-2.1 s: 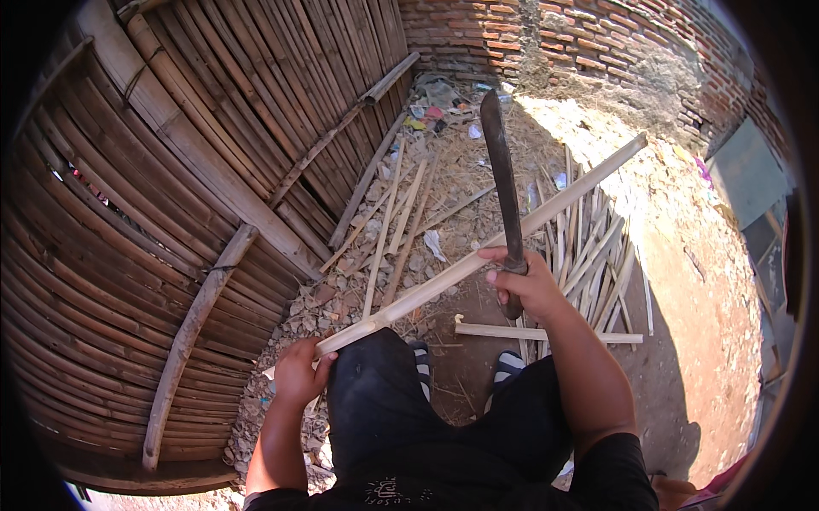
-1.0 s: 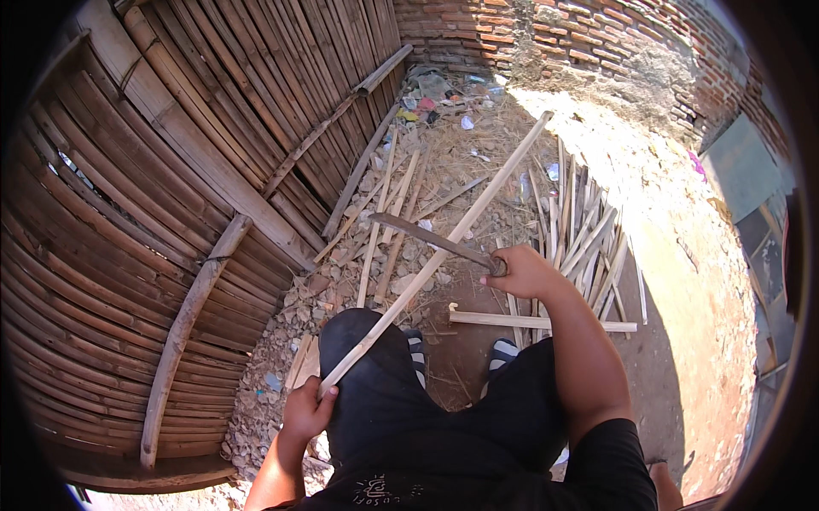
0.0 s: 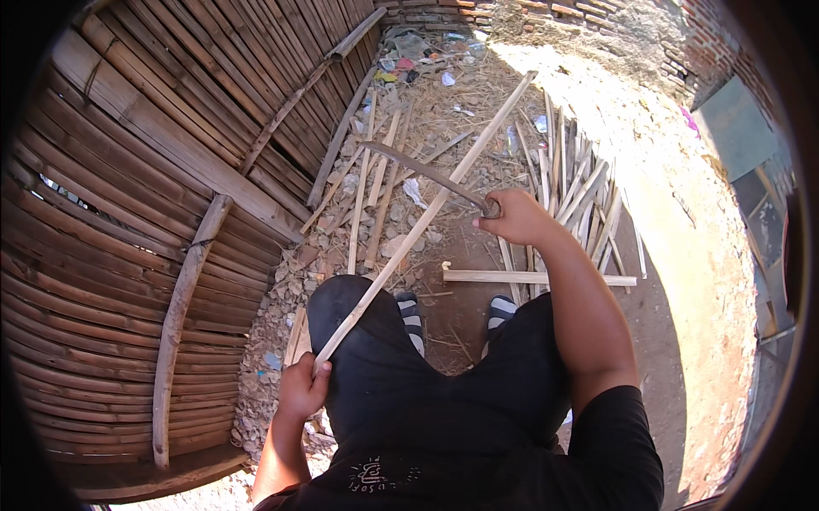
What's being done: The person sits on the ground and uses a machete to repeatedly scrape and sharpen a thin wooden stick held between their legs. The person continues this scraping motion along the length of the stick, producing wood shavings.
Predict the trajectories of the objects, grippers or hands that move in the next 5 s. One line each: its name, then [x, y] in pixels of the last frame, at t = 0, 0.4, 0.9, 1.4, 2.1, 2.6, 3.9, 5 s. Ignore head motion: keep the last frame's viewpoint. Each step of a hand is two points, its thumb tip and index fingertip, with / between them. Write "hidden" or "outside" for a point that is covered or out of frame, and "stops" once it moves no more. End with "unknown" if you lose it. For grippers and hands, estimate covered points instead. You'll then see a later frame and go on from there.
machete: [431, 174] [393, 238] [382, 266] [379, 281] [379, 203] [395, 209] [430, 203] [432, 194]
long pale bamboo stick: [425, 218] [423, 219] [427, 221] [424, 228] [387, 189] [392, 185] [431, 223] [431, 224]
left hand: [330, 363]/[314, 373] [329, 364]/[312, 374] [328, 362]/[313, 374] [328, 359]/[310, 373] [298, 352]/[294, 366] [297, 350]/[297, 365] [332, 355]/[318, 364] [332, 353]/[319, 361]
right hand: [472, 233]/[487, 220] [461, 261]/[469, 237] [452, 274]/[459, 250] [450, 283]/[456, 260] [422, 241]/[422, 229] [442, 247]/[447, 232] [479, 247]/[491, 230] [477, 246]/[488, 229]

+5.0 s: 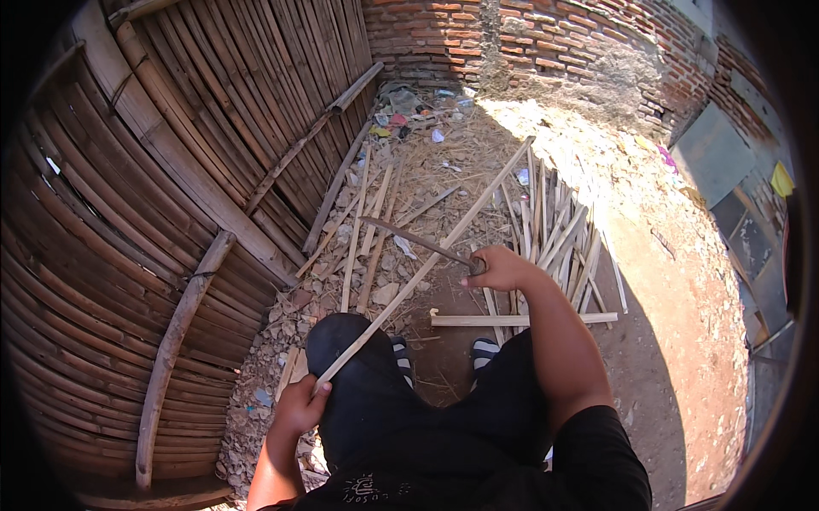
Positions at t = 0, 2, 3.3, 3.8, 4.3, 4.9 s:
machete: [424, 243] [394, 301] [376, 316] [404, 275] [454, 223] [449, 224]
right hand: [464, 288]/[473, 274] [458, 308]/[466, 290] [439, 329]/[444, 309] [457, 308]/[463, 289] [478, 273]/[492, 262] [470, 276]/[481, 264]

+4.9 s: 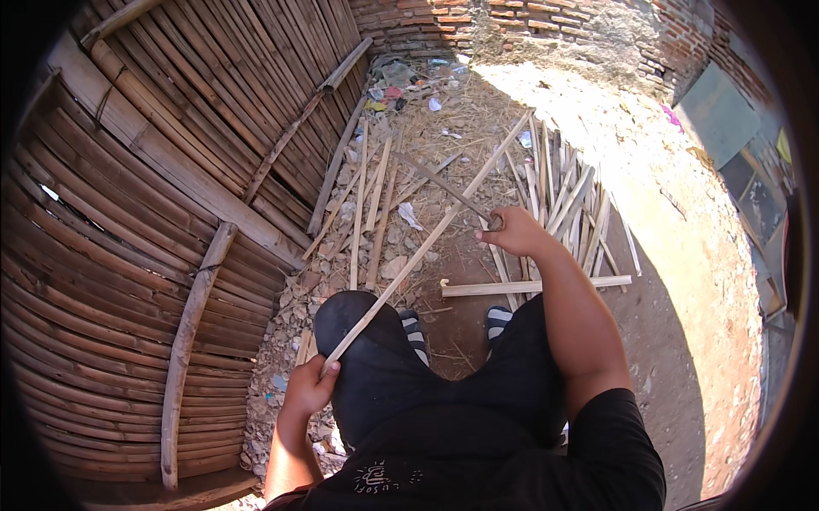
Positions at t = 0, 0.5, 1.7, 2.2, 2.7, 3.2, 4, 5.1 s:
machete: [449, 190] [423, 211] [388, 291] [415, 231] [478, 169] [426, 213] [476, 185] [397, 276]
right hand: [475, 242]/[486, 229] [469, 259]/[477, 240] [454, 296]/[455, 272] [468, 268]/[476, 248] [495, 225]/[511, 214] [474, 257]/[483, 238] [487, 238]/[498, 222] [461, 288]/[463, 264]

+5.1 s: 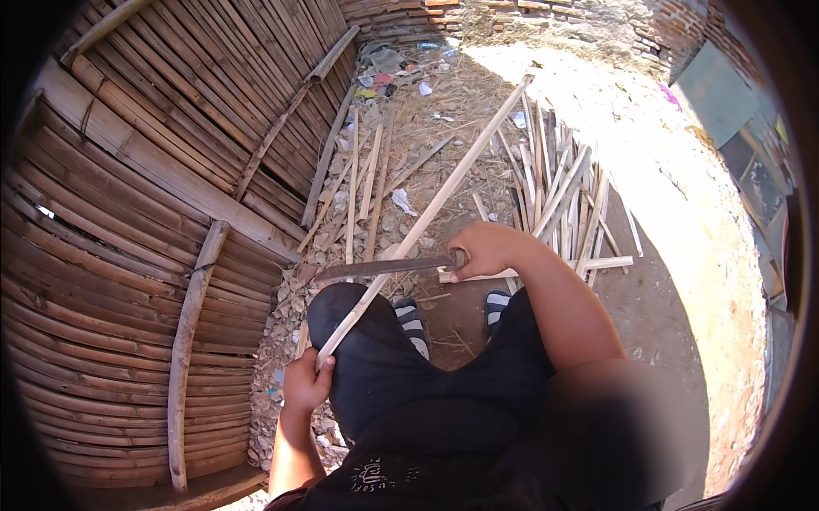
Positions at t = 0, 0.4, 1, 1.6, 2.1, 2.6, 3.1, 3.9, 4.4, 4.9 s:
machete: [389, 266] [407, 224] [430, 185] [456, 158] [427, 132] [433, 170] [428, 174] [398, 220] [417, 182] [475, 127]
long pale bamboo stick: [424, 220] [425, 224] [424, 221] [426, 220] [440, 118] [467, 173] [457, 163] [454, 168] [459, 157] [456, 152]
left hand: [333, 358]/[316, 369] [335, 356]/[317, 367] [334, 355]/[318, 367] [333, 354]/[317, 366] [369, 218]/[348, 229] [396, 234]/[373, 240] [395, 231]/[374, 235] [397, 229]/[375, 233] [395, 229]/[375, 232] [386, 230]/[367, 231]
right hand: [456, 275]/[458, 250] [465, 256]/[471, 234] [476, 234]/[485, 216] [485, 214]/[498, 200] [473, 184]/[490, 174] [482, 208]/[496, 197] [476, 215]/[487, 199] [456, 234]/[467, 218] [471, 211]/[484, 198] [498, 184]/[511, 175]

